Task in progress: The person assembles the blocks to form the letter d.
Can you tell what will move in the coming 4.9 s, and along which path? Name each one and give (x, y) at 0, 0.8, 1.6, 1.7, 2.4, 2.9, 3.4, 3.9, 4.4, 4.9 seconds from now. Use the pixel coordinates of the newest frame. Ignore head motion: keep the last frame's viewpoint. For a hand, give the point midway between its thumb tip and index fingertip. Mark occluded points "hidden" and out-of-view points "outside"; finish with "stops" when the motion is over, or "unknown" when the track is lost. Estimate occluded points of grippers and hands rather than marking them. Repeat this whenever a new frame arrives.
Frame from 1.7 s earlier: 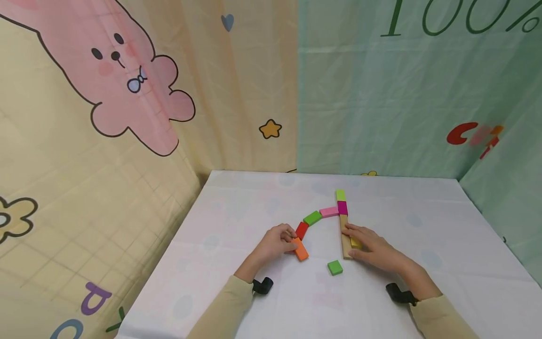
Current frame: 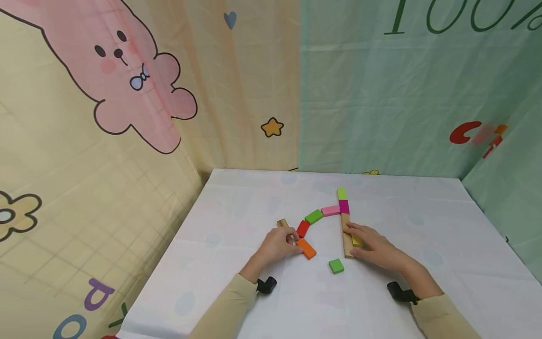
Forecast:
left hand: (299, 248) (299, 248) (292, 231) (290, 228) (279, 219) (282, 222) (283, 226) stops

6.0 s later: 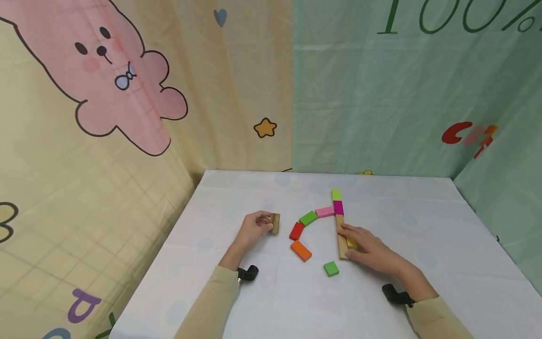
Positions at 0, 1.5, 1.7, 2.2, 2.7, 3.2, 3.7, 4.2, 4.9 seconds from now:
plain wooden rectangular block: (274, 224) (291, 216) (296, 219) (308, 225) (317, 233) (322, 244) (323, 250) (323, 255) (322, 258)
left hand: (270, 222) (288, 215) (293, 217) (305, 222) (315, 231) (322, 240) (323, 246) (323, 251) (320, 254)

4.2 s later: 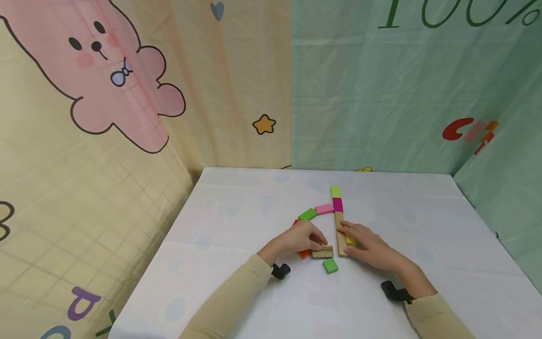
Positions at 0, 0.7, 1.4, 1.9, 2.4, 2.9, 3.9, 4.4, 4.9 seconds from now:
left hand: (323, 248) (320, 252) (319, 255) (318, 256) (316, 244) (304, 229) (310, 243) unknown

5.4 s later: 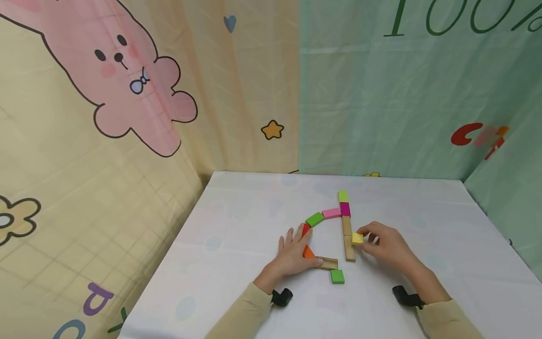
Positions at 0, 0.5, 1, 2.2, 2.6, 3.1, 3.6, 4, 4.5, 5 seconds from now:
yellow square block: (357, 239) (351, 246) (347, 253) (342, 262) stops
right hand: (359, 242) (352, 250) (347, 258) (344, 268) (341, 269) (341, 270) (341, 271) (340, 269) (339, 261) (333, 276)

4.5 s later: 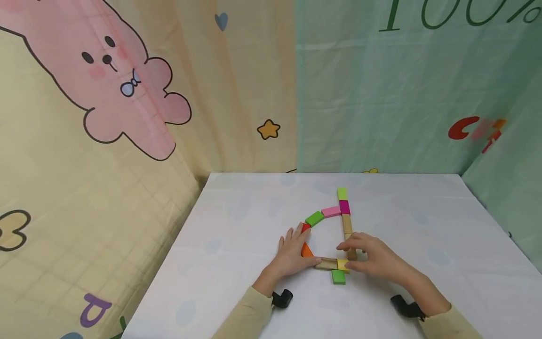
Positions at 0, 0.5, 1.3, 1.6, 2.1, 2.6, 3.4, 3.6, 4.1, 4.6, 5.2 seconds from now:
green square block: (339, 277) (337, 277) (341, 283) (341, 283) (340, 282) (340, 280) (345, 268) (349, 265) (355, 263) stops
right hand: (340, 261) (334, 277) (333, 290) (333, 290) (333, 290) (334, 286) (338, 274) (342, 272) (348, 269) stops

